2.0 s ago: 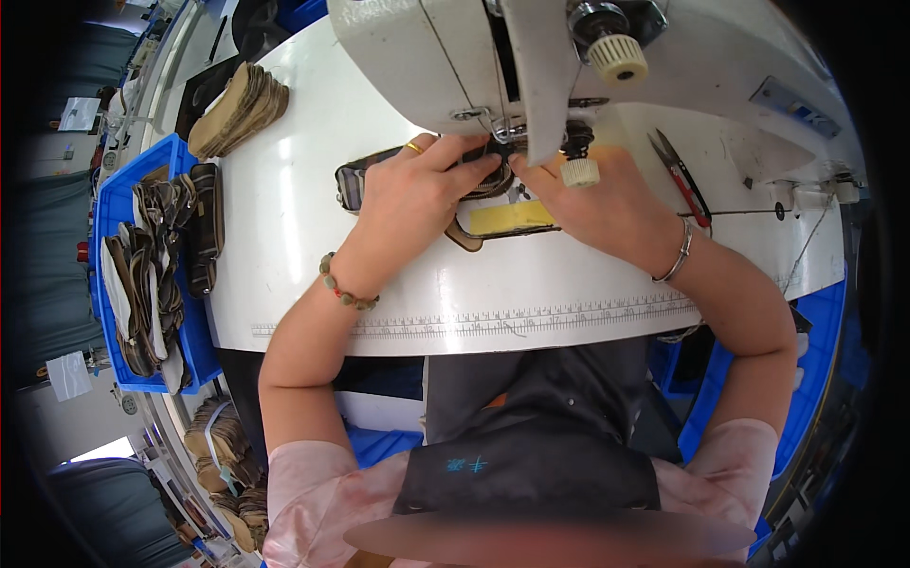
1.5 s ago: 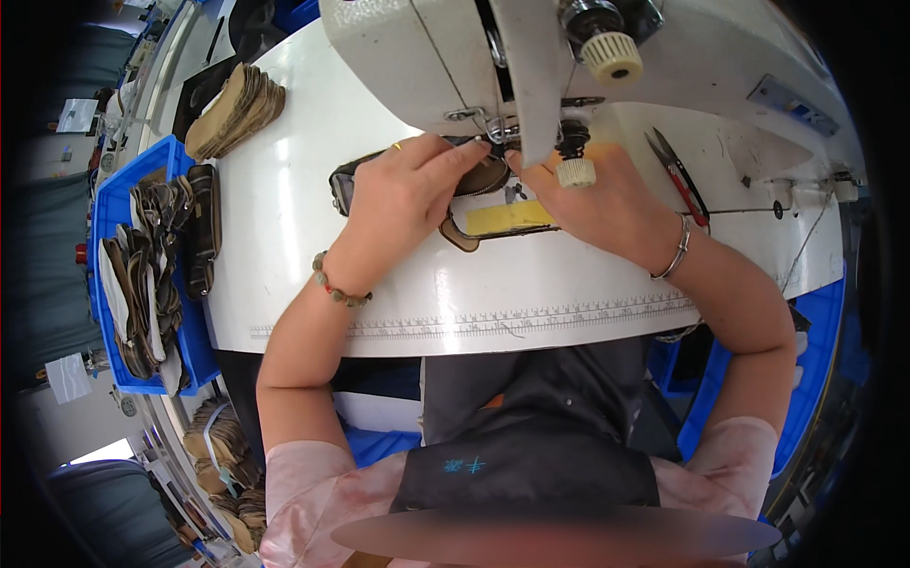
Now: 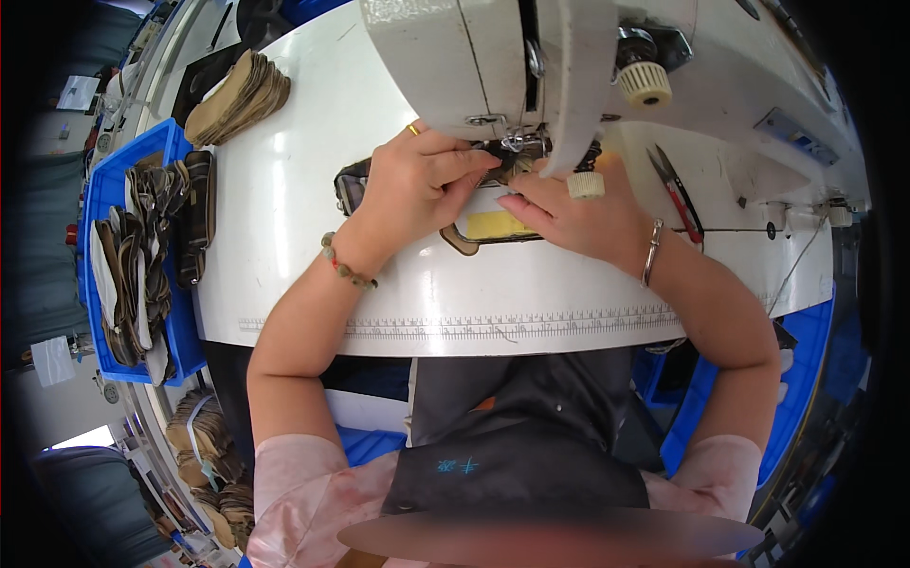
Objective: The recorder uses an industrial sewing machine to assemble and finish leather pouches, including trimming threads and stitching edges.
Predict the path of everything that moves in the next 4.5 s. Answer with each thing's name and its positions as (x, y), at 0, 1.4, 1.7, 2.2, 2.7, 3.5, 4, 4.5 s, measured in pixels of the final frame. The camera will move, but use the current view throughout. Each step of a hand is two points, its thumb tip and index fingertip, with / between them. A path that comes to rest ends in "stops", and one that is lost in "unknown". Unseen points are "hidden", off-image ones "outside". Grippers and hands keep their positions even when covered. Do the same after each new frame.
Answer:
plaid zippered pouch with tan lining: (424, 180) (425, 190) (424, 191) (424, 185) (428, 192) (439, 221) stops
left hand: (471, 173)/(492, 165) (483, 192)/(502, 182) (480, 182)/(500, 172) (470, 183)/(497, 175) (481, 179)/(496, 169) (481, 170)/(493, 157) (463, 172)/(476, 163) (450, 164)/(465, 161)
right hand: (518, 194)/(531, 191) (544, 224)/(532, 203) (545, 218)/(525, 193) (544, 214)/(527, 191) (538, 210)/(528, 195) (538, 201)/(541, 196) (544, 202)/(541, 197) (536, 208)/(523, 201)

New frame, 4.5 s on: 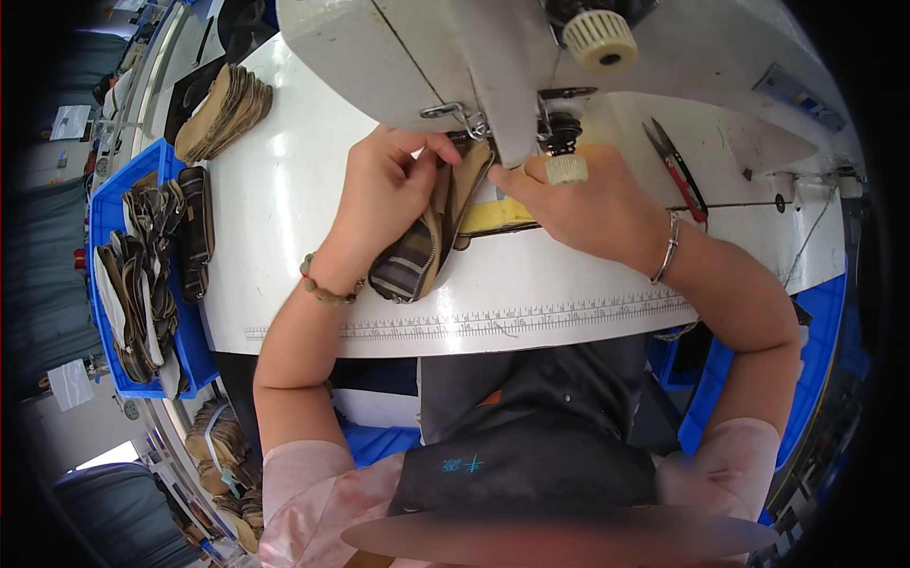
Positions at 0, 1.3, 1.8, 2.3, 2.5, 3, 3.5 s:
plaid zippered pouch with tan lining: (431, 222) (438, 233) (447, 239) (452, 236) (454, 236) (447, 235) (457, 236)
left hand: (437, 157)/(451, 152) (467, 171)/(485, 158) (474, 170)/(493, 158) (478, 160)/(494, 146) (479, 159)/(494, 144) (470, 169)/(485, 154) (475, 165)/(492, 153)
right hand: (529, 194)/(515, 188) (526, 192)/(520, 182) (538, 190)/(532, 182) (541, 183)/(537, 175) (543, 182)/(540, 172) (539, 188)/(553, 187) (534, 189)/(552, 185)

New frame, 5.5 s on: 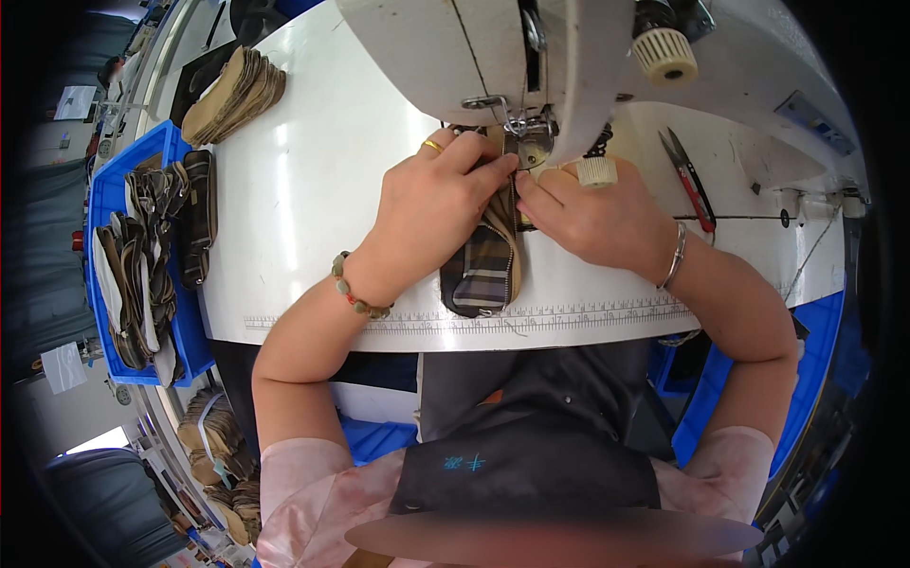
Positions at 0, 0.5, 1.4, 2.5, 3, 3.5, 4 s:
plaid zippered pouch with tan lining: (486, 230) (499, 232) (487, 272) (411, 294) (413, 304) (418, 304) (517, 321)
left hand: (489, 180)/(510, 164) (495, 182)/(518, 164) (473, 245)/(498, 225) (322, 278)/(326, 254) (431, 314)/(377, 306) (416, 312)/(415, 306) (499, 362)/(464, 327)
right hand: (540, 209)/(536, 189) (549, 201)/(556, 194) (540, 201)/(555, 206) (495, 327)/(483, 311) (489, 321)/(484, 307) (496, 307)/(491, 289) (578, 324)/(584, 280)

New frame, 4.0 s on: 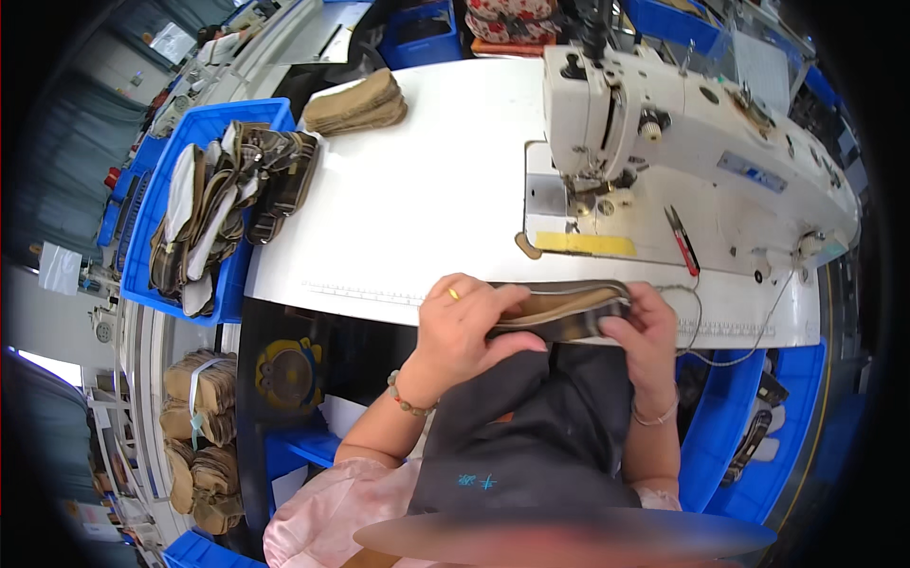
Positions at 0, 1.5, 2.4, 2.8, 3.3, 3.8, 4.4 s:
plaid zippered pouch with tan lining: hidden (234, 160) (522, 340) (514, 377) (535, 398) (528, 386) (526, 387)
left hand: (538, 336)/(521, 297) (200, 217)/(205, 209) (446, 345)/(462, 346) (452, 359)/(454, 358) (525, 377)/(524, 358) (531, 379)/(517, 326) (532, 382)/(516, 354)
right hand: (596, 322)/(602, 290) (721, 325)/(728, 311) (569, 340)/(561, 329) (570, 384)/(561, 354) (535, 389)/(536, 375) (544, 370)/(547, 366) (679, 235)/(679, 218)

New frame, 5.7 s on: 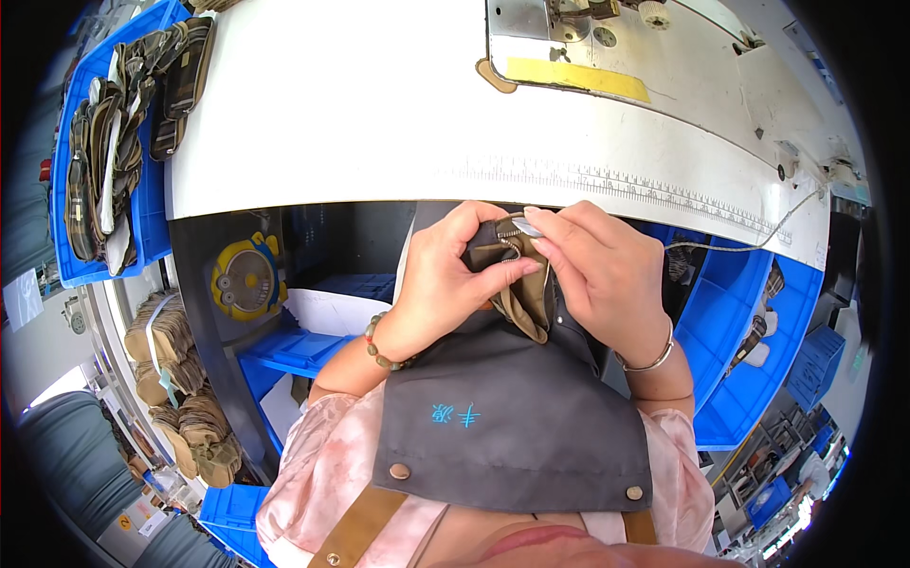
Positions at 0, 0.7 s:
red-handled thread snips: (555, 241) (569, 222)
right hand: (545, 247)/(538, 214) (550, 232)/(552, 195)

